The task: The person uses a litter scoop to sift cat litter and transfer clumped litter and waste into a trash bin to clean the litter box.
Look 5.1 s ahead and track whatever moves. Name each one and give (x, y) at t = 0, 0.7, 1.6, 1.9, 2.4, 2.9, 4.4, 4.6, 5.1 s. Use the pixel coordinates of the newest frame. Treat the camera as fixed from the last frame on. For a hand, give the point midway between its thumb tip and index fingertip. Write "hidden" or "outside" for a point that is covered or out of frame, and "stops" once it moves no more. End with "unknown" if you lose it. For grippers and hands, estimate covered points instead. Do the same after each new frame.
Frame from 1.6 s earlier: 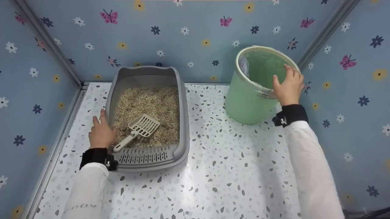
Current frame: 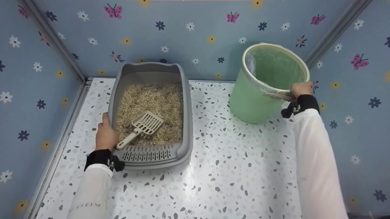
green trash bin with liner: (267, 83) (266, 85) (262, 90) (260, 92) (256, 97) (252, 102) (244, 110) stops
left hand: (105, 119) (105, 120) (105, 119) (105, 119) (105, 120) (105, 119) (105, 118) (106, 118) (121, 126)
right hand: (300, 83) (301, 85) (290, 93) (289, 96) (286, 100) (280, 106) (269, 117) (273, 113) (283, 92)

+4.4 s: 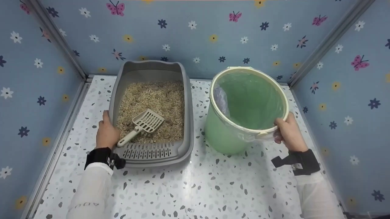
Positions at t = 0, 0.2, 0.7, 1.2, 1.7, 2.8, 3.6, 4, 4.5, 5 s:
beige slotted litter scoop: (144, 123) (144, 123) (144, 123) (145, 123) (146, 123) (137, 132) (137, 136) (138, 135) (139, 133) (138, 127)
left hand: (106, 115) (107, 116) (122, 123) (128, 134) (132, 134) (122, 141) (122, 135) (122, 136) (123, 133) (125, 128)
right hand: (270, 116) (274, 112) (284, 92) (275, 90) (278, 94) stops

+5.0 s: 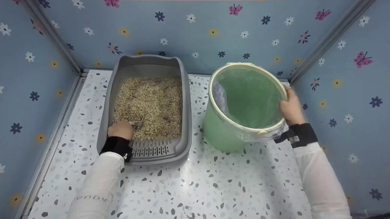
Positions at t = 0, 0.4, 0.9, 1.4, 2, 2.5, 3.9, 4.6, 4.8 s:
beige slotted litter scoop: (135, 123) (131, 122) (131, 120) (130, 112) (137, 106) (138, 104) (145, 107) (147, 111) (149, 111)
left hand: (121, 125) (121, 127) (121, 127) (123, 122) (124, 121) (125, 121) (124, 119) (133, 125) (135, 126)

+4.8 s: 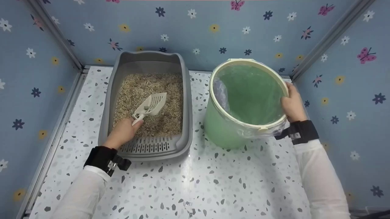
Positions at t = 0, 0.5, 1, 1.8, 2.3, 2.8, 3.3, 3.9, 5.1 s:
beige slotted litter scoop: (149, 107) (146, 105) (150, 102) (197, 72) (230, 73) (239, 97) (242, 92) (181, 68) (122, 122)
left hand: (136, 122) (131, 120) (130, 117) (169, 88) (198, 77) (209, 89) (205, 89) (159, 88) (102, 109)

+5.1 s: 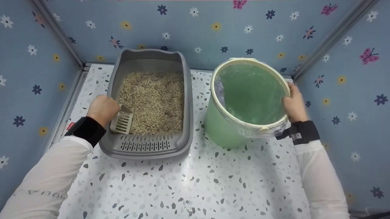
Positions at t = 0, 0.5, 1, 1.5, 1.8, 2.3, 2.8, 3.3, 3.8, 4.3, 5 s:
beige slotted litter scoop: (122, 120) (124, 123) (128, 121) (135, 121) (142, 119) (159, 115) (163, 113) (166, 115) (163, 111) (157, 105) (154, 101)
left hand: (103, 107) (107, 107) (111, 115) (118, 122) (126, 121) (145, 117) (149, 113) (151, 114) (142, 114) (135, 114) (135, 114)

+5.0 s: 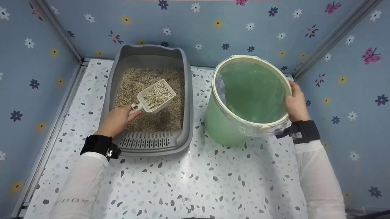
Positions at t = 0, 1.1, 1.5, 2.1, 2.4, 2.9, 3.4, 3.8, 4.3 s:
beige slotted litter scoop: (154, 98) (150, 103) (151, 102) (150, 104) (149, 103) (152, 96) (184, 75) (219, 72) (243, 86)
left hand: (134, 110) (127, 110) (129, 111) (132, 116) (132, 114) (130, 108) (155, 88) (188, 77) (210, 79)

